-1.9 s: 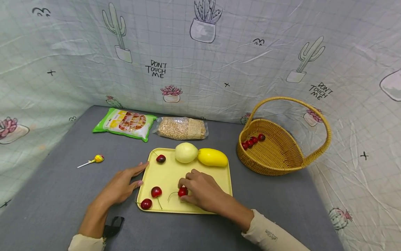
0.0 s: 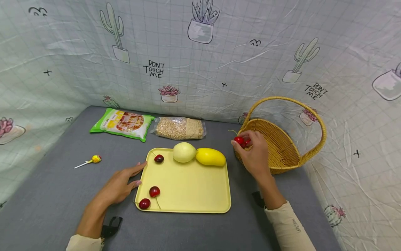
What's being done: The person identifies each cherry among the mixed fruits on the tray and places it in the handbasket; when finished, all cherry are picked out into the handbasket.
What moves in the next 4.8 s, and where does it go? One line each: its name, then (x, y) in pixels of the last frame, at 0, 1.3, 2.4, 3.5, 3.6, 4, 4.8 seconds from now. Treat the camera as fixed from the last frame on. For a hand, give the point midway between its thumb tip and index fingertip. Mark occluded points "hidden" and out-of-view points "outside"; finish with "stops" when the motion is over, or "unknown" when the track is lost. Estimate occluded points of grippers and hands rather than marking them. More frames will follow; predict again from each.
red cherry: (239, 142) (253, 143) (248, 151) stops
right hand: (235, 140) (251, 144) (255, 134) (211, 155) (205, 159) (185, 175) (159, 192)

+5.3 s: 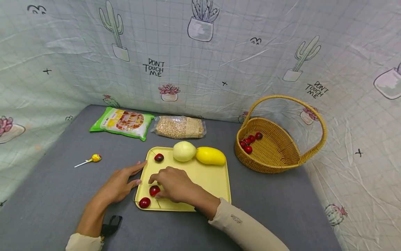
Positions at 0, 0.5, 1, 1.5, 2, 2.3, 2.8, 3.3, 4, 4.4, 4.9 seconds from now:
red cherry: (155, 190) (156, 190) (163, 180) (175, 169) (192, 157) (204, 148) (225, 139) (240, 132) (258, 130) (260, 133) (259, 138)
right hand: (151, 192) (153, 192) (161, 182) (172, 170) (190, 158) (201, 150) (223, 139) (238, 132) (257, 129) (260, 132) (257, 138)

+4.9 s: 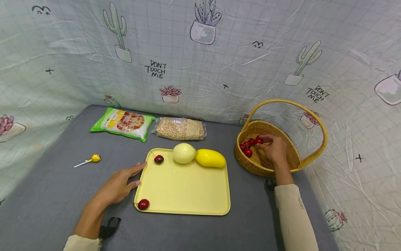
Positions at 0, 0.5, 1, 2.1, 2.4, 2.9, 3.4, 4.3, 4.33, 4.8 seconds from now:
right hand: (258, 141) (255, 146) (254, 148) (254, 133) (242, 138) (219, 153) (197, 170) (160, 199) (158, 200) (143, 206)

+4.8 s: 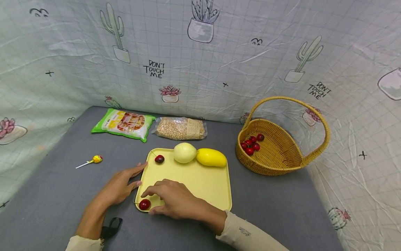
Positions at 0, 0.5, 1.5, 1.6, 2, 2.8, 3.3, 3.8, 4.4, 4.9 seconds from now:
red cherry: (145, 204) (144, 204) (164, 185) (165, 180) (176, 165) (211, 140) (230, 135) (248, 133) (265, 133) (265, 138)
right hand: (144, 207) (139, 211) (159, 189) (161, 185) (171, 168) (207, 141) (226, 135) (246, 132) (264, 132) (265, 137)

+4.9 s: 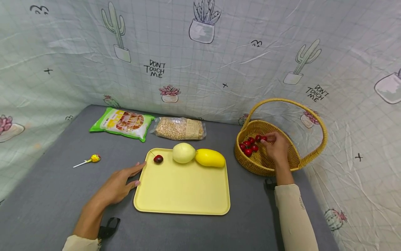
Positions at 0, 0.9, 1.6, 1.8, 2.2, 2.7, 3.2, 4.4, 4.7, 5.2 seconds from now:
dark red cherry: (159, 159) (159, 159) (159, 159) (159, 159) (159, 159) (159, 159) (159, 159) (156, 162) (157, 159) (165, 148)
right hand: (263, 138) (261, 144) (262, 129) (252, 130) (220, 138) (189, 151) (169, 159) (154, 165) (153, 162) (162, 150)

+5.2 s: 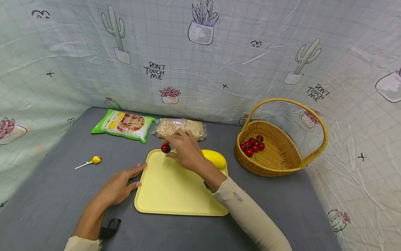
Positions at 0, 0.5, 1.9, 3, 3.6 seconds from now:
dark red cherry: (165, 149) (181, 140) (229, 132) (259, 134) (266, 135)
right hand: (163, 151) (178, 142) (227, 134) (258, 135) (265, 136)

